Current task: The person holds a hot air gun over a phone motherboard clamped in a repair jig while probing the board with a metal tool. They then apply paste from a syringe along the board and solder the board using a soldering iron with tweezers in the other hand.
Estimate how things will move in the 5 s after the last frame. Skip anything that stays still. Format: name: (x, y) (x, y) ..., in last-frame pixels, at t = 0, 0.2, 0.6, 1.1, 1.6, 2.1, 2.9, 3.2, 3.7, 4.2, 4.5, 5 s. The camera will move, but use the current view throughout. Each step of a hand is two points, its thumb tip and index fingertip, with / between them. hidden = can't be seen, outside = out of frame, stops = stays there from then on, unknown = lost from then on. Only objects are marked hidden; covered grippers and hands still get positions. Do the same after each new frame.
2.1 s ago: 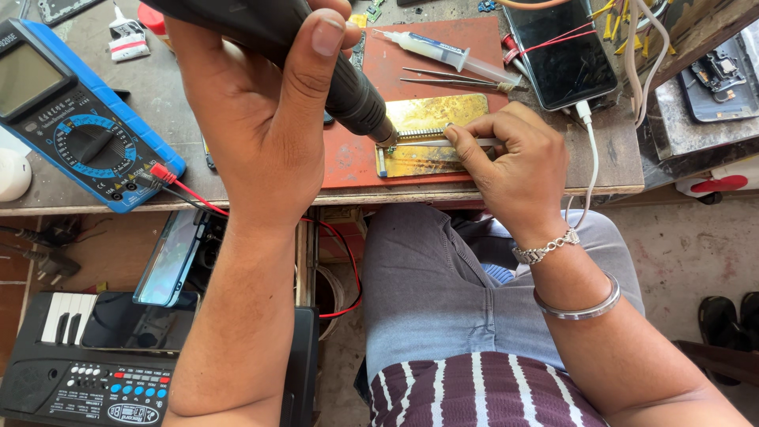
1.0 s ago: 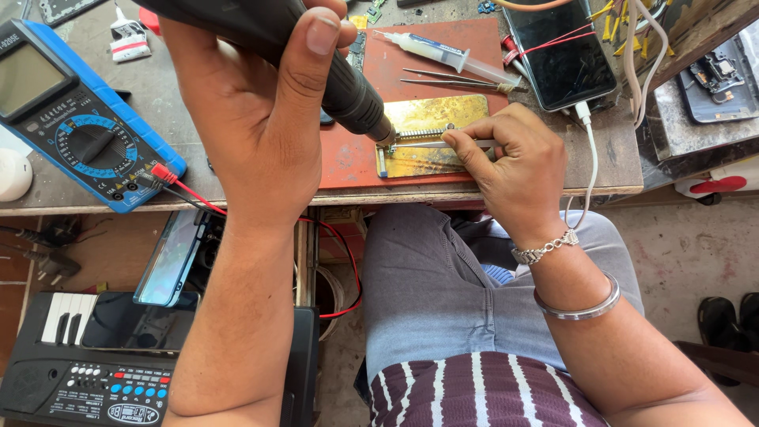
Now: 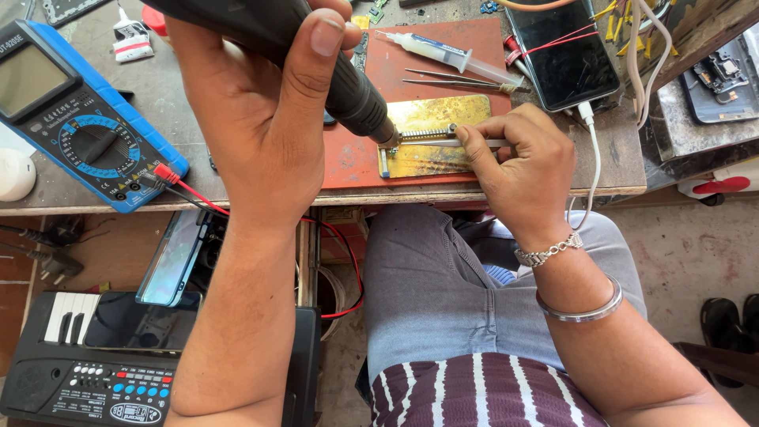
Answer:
right hand: (461, 130)/(475, 134) (461, 130)/(476, 135) (462, 130)/(477, 134) (461, 136)/(472, 133) (459, 140)/(469, 132) (456, 141)/(467, 135) (451, 142)/(462, 136) (448, 144)/(462, 137) (447, 146)/(461, 138) (446, 147)/(460, 139) (456, 140)/(470, 137) (467, 127)/(478, 127)

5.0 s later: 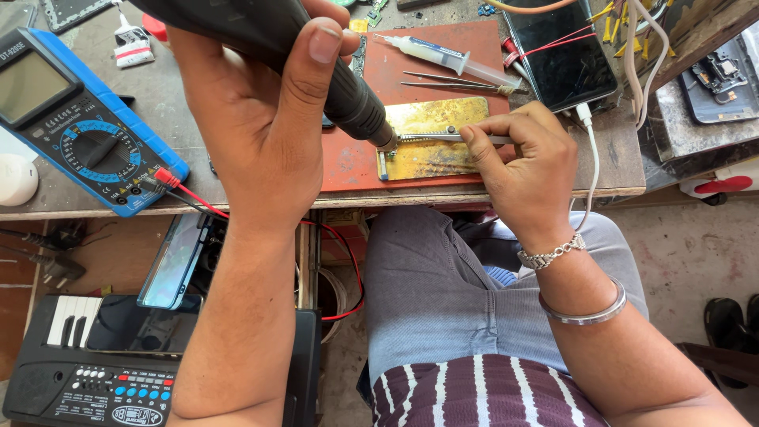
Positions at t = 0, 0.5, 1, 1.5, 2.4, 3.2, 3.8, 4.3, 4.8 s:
thin metal probing tool: (451, 138) (449, 136) (449, 135) (447, 140) (442, 147) (439, 148) (435, 149) (435, 150) (447, 143)
right hand: (465, 129)/(476, 129) (461, 132)/(474, 127) (461, 132)/(474, 127) (460, 135)/(472, 131) (454, 140)/(467, 137) (446, 143)/(461, 138) (445, 146)/(461, 141) (444, 148)/(460, 141) (457, 137)/(470, 136)

